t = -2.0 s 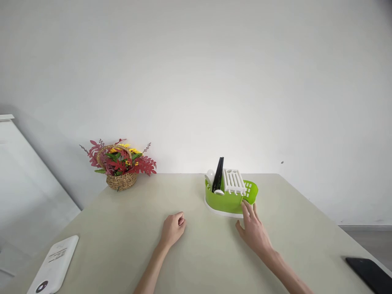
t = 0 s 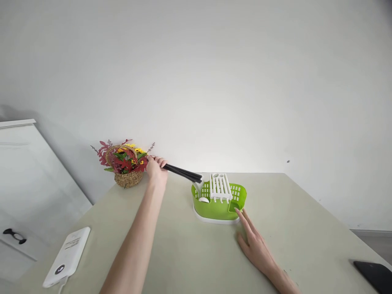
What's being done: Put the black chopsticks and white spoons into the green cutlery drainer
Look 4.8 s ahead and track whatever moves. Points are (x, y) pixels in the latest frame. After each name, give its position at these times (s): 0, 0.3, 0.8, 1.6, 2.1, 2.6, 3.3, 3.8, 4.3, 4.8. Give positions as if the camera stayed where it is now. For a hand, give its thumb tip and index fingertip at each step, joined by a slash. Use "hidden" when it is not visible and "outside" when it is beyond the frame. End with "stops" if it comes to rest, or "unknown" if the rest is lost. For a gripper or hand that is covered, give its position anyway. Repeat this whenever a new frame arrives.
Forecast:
bunch of black chopsticks: (175, 170) (146, 225) (140, 230) (150, 229) stops
bunch of white spoons: (200, 190) (200, 190) (200, 190) (200, 190) (202, 185) (203, 183) (201, 186) (179, 210) (158, 233) (157, 233)
left hand: (156, 150)/(158, 158) (162, 184)/(158, 192) (158, 199)/(155, 203) (179, 188)/(176, 178) (207, 199)/(206, 197) (206, 186)/(206, 175) (201, 177)/(202, 180) unknown

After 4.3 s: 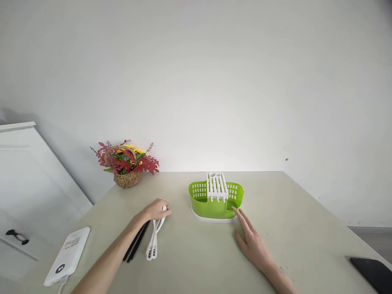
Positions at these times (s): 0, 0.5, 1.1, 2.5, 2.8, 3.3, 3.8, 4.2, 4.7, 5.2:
green cutlery drainer: (216, 202) (216, 202) (216, 202) (169, 182) stops
bunch of white spoons: (156, 233) (155, 233) (158, 225) stops
left hand: (169, 211)/(166, 215) (171, 209)/(168, 211) (204, 176)/(204, 170) (168, 174)/(171, 164) (175, 184)/(179, 171) (201, 244)/(205, 243) (201, 247)/(206, 246) stops
right hand: (239, 230)/(235, 209) (239, 230)/(235, 209) (239, 231)/(234, 210) (245, 225)/(249, 208) (245, 225)/(247, 209) (243, 225)/(241, 220) (239, 227)/(237, 230) stops

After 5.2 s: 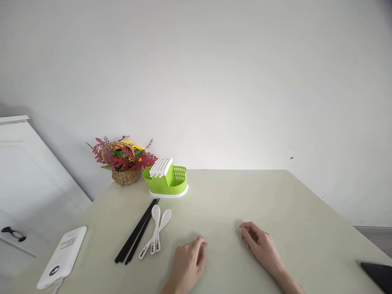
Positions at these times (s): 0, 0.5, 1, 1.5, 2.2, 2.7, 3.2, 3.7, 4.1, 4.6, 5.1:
bunch of black chopsticks: (139, 230) (139, 230) (139, 229) (163, 232) (198, 238) (203, 243) (201, 249) stops
bunch of white spoons: (157, 229) (157, 229) (157, 229) (157, 229) (157, 229) (157, 229) (157, 229) (159, 229) (161, 226) (187, 225) (245, 250)
left hand: (202, 249)/(207, 248) (166, 228)/(165, 221) (139, 235)/(134, 226) unknown
right hand: (243, 228)/(241, 232) (242, 229)/(240, 231) (242, 228)/(240, 232) (242, 228)/(240, 231) (242, 228)/(240, 230) (242, 228)/(240, 231) (242, 228)/(240, 231) (243, 228)/(241, 232) (243, 228)/(241, 232) (254, 223)/(252, 224) (268, 220)/(265, 220)

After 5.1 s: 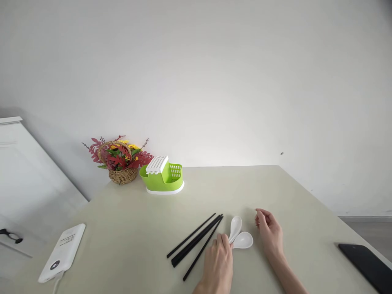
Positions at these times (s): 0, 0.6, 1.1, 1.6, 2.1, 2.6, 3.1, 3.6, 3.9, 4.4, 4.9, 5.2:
green cutlery drainer: (162, 177) (162, 177) (162, 177) (174, 177) (211, 183) (216, 185) stops
bunch of white spoons: (236, 239) (238, 245) (233, 247) stops
left hand: (225, 245)/(227, 246) (232, 251)/(228, 244) (167, 168)/(161, 160) (175, 167)/(172, 163) (218, 176)/(213, 166) (212, 182)/(212, 171) (178, 197)/(179, 204) (183, 203)/(178, 213) stops
right hand: (258, 212)/(255, 213) (256, 212)/(254, 213) (253, 212)/(251, 214) (251, 212)/(249, 214) (250, 212)/(248, 214) (248, 213)/(246, 214) (248, 214)/(246, 215) stops

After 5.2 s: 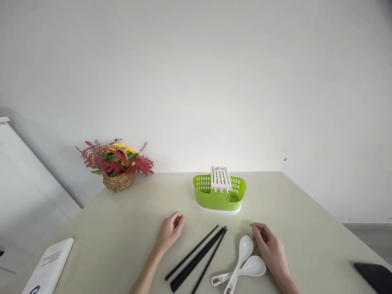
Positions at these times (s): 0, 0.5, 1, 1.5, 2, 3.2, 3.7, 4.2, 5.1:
bunch of black chopsticks: (198, 258) (198, 258) (198, 258) (198, 251) (198, 249) (200, 257) stops
pair of black chopsticks: hidden hidden hidden hidden hidden (184, 235) (183, 225) (198, 243) (201, 220)
left hand: (185, 217)/(180, 227) (187, 220)/(184, 229) (205, 254)/(199, 243) (202, 253)/(202, 245) (202, 248)/(201, 242) (190, 233)/(194, 238) (176, 215)/(176, 213) (186, 226)/(185, 222) (181, 204)/(183, 205)
right hand: (253, 229)/(251, 228) (253, 229)/(252, 229) (254, 229)/(252, 229) (253, 229)/(252, 229) (253, 229)/(252, 229) (254, 229)/(252, 229) (250, 234)/(245, 229) (225, 288)/(215, 292) (241, 251)/(233, 256)

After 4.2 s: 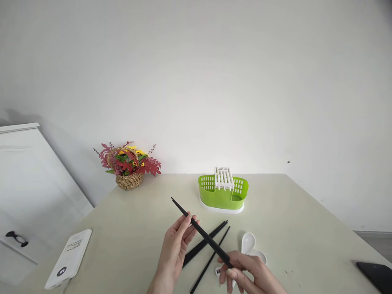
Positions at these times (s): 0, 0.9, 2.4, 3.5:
pair of black chopsticks: (203, 233) (206, 213) (213, 175) (213, 175)
left hand: (192, 217)/(191, 215) (188, 197)/(189, 199) (209, 174)/(204, 170) (205, 237)/(205, 239)
right hand: (226, 266)/(218, 273) (241, 238)/(235, 245) (268, 234)/(265, 233) (268, 235)/(265, 234)

